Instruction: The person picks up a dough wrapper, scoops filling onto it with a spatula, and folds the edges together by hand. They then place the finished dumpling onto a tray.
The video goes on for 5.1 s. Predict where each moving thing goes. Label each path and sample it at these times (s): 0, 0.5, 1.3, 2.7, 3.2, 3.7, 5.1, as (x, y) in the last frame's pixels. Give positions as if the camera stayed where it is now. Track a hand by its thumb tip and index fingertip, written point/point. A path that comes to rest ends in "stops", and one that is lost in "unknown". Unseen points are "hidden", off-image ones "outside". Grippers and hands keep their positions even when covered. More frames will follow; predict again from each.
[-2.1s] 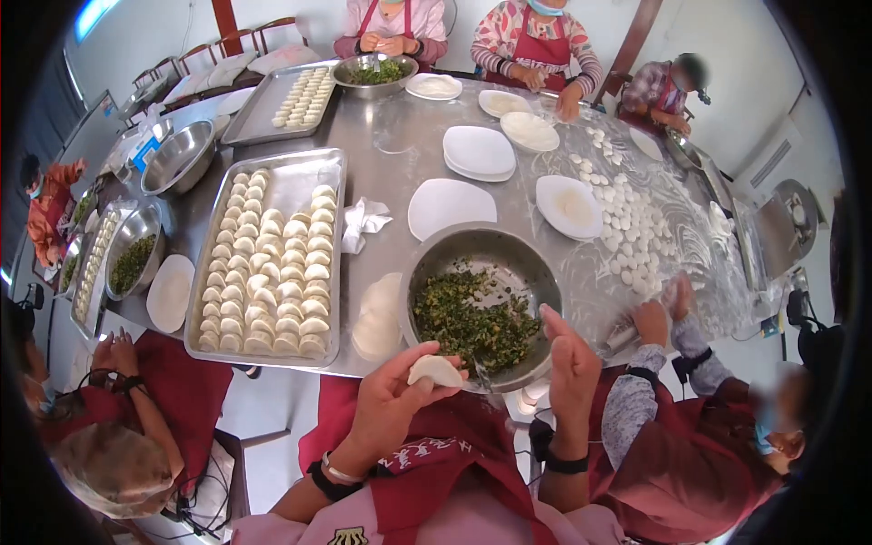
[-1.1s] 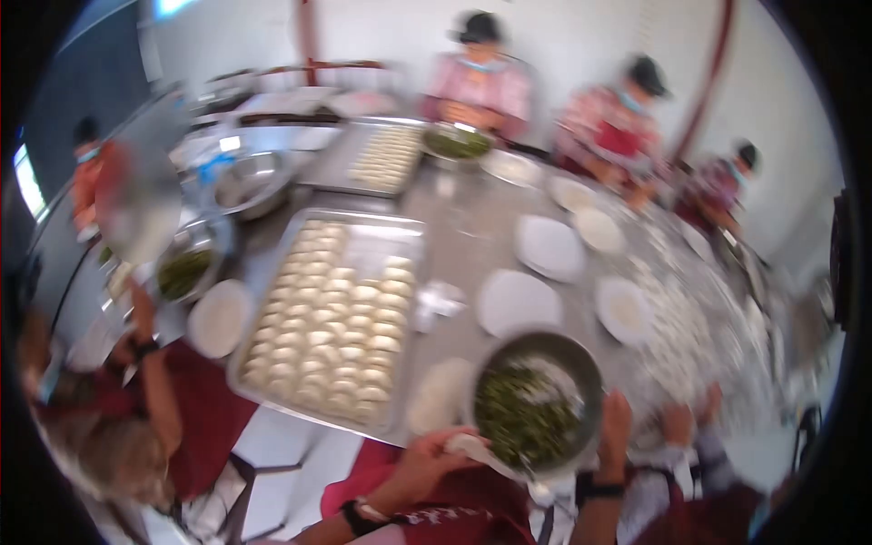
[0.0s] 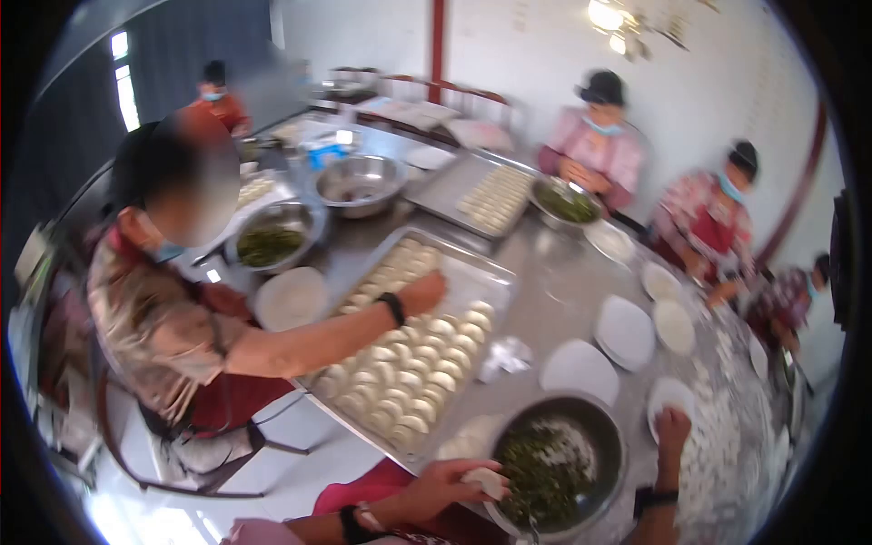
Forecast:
folded white dumpling: (484, 481) (471, 465) (491, 445) (495, 534) (466, 520) (447, 528) (548, 540)
left hand: (482, 487)/(499, 467) (473, 470)/(479, 453) (498, 449)/(488, 436) (493, 537)/(511, 519) (461, 522)/(482, 507) (442, 530)/(470, 519) (546, 543)/(563, 525)
right hand: (664, 413)/(662, 422) (689, 357)/(689, 360) (675, 328)/(677, 328) (606, 515)/(617, 506) (622, 499)/(624, 505) (582, 544)/(601, 542) (605, 523)/(620, 514)

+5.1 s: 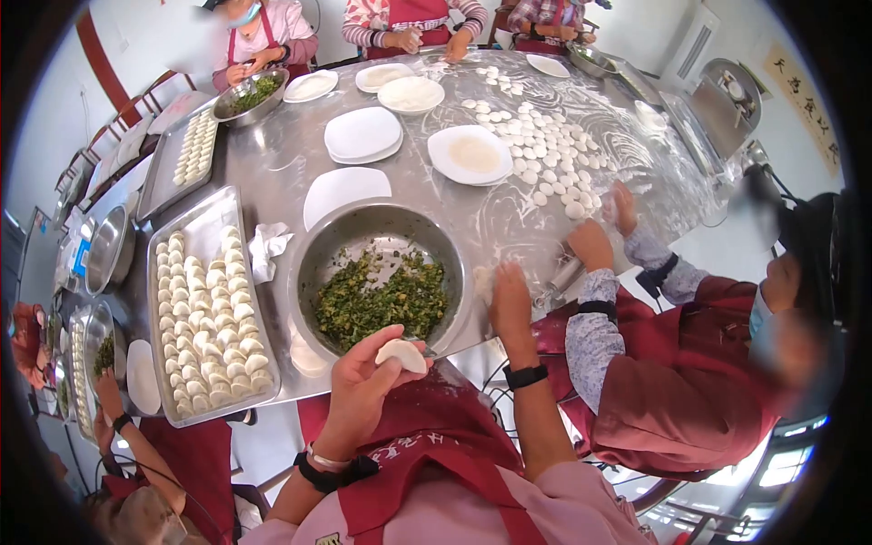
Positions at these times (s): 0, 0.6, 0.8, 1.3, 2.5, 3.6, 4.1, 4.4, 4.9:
folded white dumpling: (401, 354) (387, 336) (380, 342) (379, 335) (384, 342) (369, 363) (359, 363) (352, 359) (353, 355)
left hand: (399, 360)/(403, 328) (373, 334)/(393, 316) (360, 340)/(390, 332) (367, 337)/(382, 317) (382, 352)/(370, 309) (376, 369)/(361, 317) (375, 373)/(367, 334) (369, 371)/(361, 331) (334, 354)/(357, 325)
right hand: (499, 284)/(503, 265) (430, 328)/(396, 308) (406, 343)/(373, 326) (412, 338)/(377, 321) (380, 337)/(372, 324) (362, 367)/(361, 357) (358, 372)/(351, 353) (344, 367)/(337, 336) (346, 358)/(335, 331)

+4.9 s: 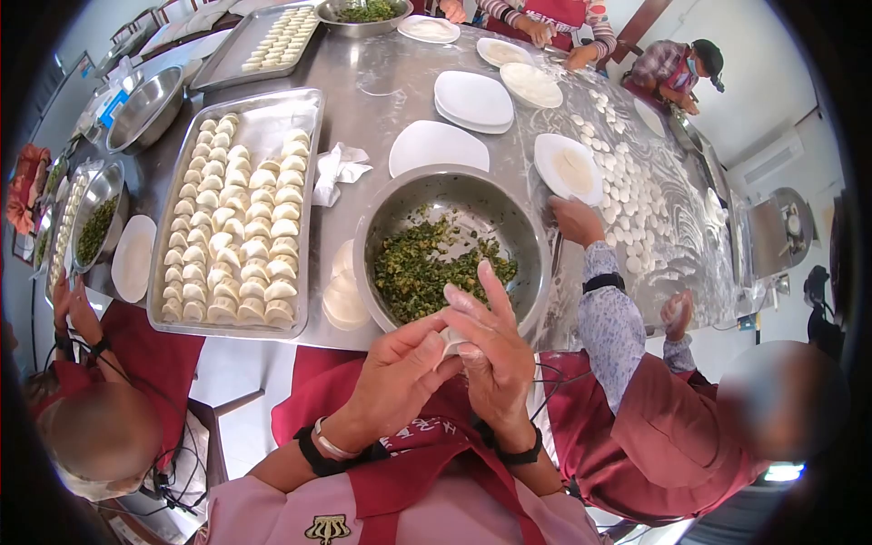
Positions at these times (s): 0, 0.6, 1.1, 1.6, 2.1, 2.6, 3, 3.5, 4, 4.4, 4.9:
folded white dumpling: (455, 345) (459, 339) (453, 340) (452, 349) (451, 360) (449, 372) (468, 357) (462, 356) (457, 355) (453, 354) (267, 243)
left hand: (432, 336)/(463, 310) (441, 346)/(464, 301) (437, 349)/(461, 300) (435, 348)/(465, 309) (435, 345)/(473, 323) (440, 349)/(480, 342) (441, 353)/(482, 333) (452, 381)/(489, 374) (438, 372)/(476, 356) (437, 338)/(472, 321) (267, 246)/(277, 221)
right hand: (450, 347)/(446, 311) (454, 335)/(462, 293) (464, 335)/(469, 320) (463, 340)/(467, 325) (459, 357)/(456, 340) (453, 381)/(446, 363) (475, 363)/(474, 353) (468, 394)/(463, 384) (450, 384)/(447, 354) (458, 356)/(470, 308) (568, 336)/(553, 332)

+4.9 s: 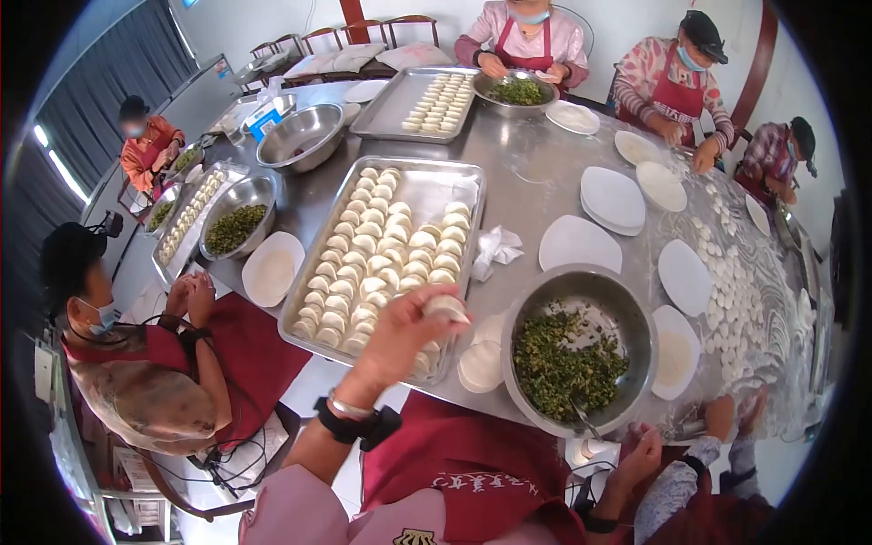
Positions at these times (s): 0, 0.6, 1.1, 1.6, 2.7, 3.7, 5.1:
folded white dumpling: (446, 309) (424, 204) (434, 211) (434, 213) (437, 221) stops
round dough wrapper: (481, 367) (481, 367) (481, 367) (481, 367) hidden (485, 372) (503, 409)
flat metal spatula: (586, 421) (586, 421) (586, 421) (586, 421) (586, 421) (585, 425) (599, 357)
left hand: (449, 314)/(458, 293) (425, 208)/(429, 194) (433, 210)/(442, 201) (431, 213)/(443, 206) (489, 357)/(492, 343) (486, 368)/(487, 367) (498, 406)/(510, 387)
right hand: (654, 431)/(642, 426) (640, 414)/(633, 414) (639, 412)/(635, 411) (639, 409)/(633, 411) (637, 410)/(637, 402) (595, 441)/(596, 426) (614, 351)/(607, 352)

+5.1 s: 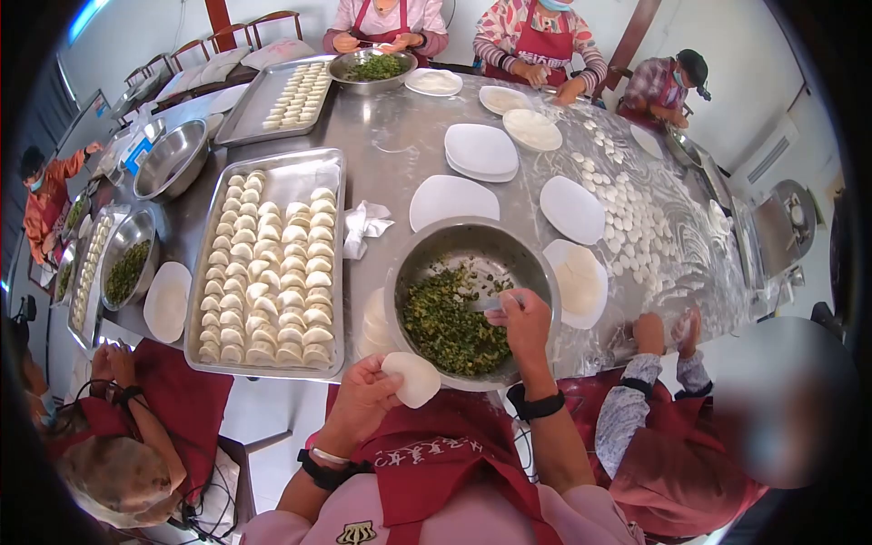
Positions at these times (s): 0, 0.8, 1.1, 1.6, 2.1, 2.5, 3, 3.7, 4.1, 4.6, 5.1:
round dough wrapper: (410, 379) (408, 334) (430, 313) (424, 315) (428, 331) (428, 336) (397, 330) (399, 323) (420, 313) (421, 322) (434, 341)
flat metal spatula: (496, 304) (500, 302) (486, 308) (476, 324) (477, 332) (477, 329) (494, 297) (496, 300) (474, 313) (479, 326) (482, 338)
left hand: (398, 376)/(405, 356) (393, 335)/(406, 318) (402, 302)/(428, 288) (389, 299)/(422, 291) (399, 317)/(430, 310) (401, 320)/(429, 312) (368, 318)/(396, 308) (373, 314)/(396, 301) (389, 299)/(419, 289) (395, 309)/(421, 297) (409, 326)/(437, 319)
right hand: (506, 294)/(500, 297) (527, 296)/(518, 295) (519, 309)/(511, 305) (511, 335)/(503, 326) (519, 319)/(506, 320) (523, 316)/(511, 316) (516, 283)/(511, 286) (523, 293)/(513, 292) (509, 322)/(502, 313) (527, 334)/(515, 330) (524, 323)/(512, 325)

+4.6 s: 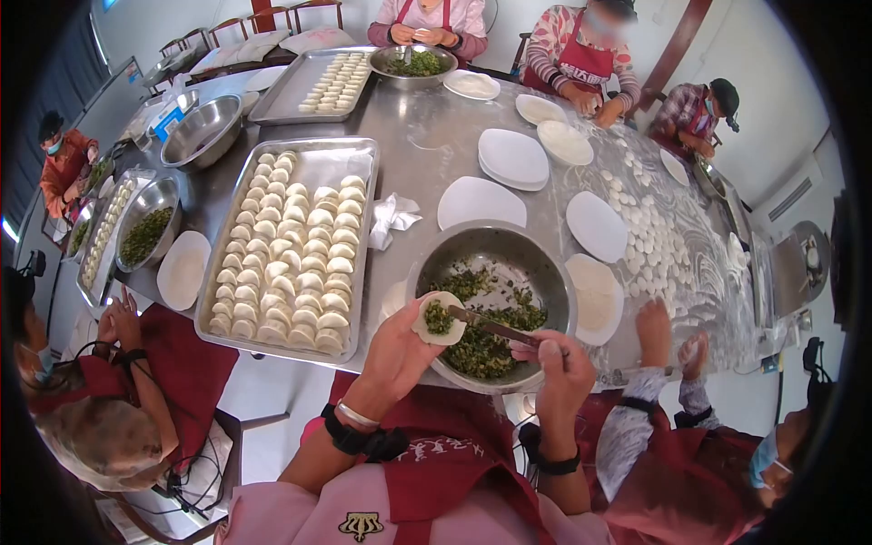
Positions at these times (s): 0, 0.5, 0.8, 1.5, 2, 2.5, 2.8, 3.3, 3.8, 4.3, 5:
round dough wrapper: (439, 319) (451, 339) (461, 344) (464, 346) (465, 347) (465, 349) (459, 346) (472, 349) (486, 352) (494, 360) (489, 331)
flat metal spatula: (499, 328) (499, 341) (506, 345) (564, 335) (525, 340) (510, 350) (523, 344) (518, 392) hidden hidden hidden
left hand: (418, 302)/(444, 293) (430, 320)/(458, 316) (440, 324)/(467, 321) (442, 326)/(468, 322) (441, 326)/(470, 323) (446, 328)/(473, 325) (439, 327)/(466, 323) unknown
right hand: (545, 341)/(534, 336) (542, 331)/(530, 331) (546, 336)/(534, 334) (603, 339)/(594, 336) (572, 345)/(560, 341) (562, 343)/(550, 340) (573, 344)/(563, 341) (498, 399)/(505, 375) (494, 374)/(498, 364) (497, 355)/(506, 326) (502, 348)/(512, 326)

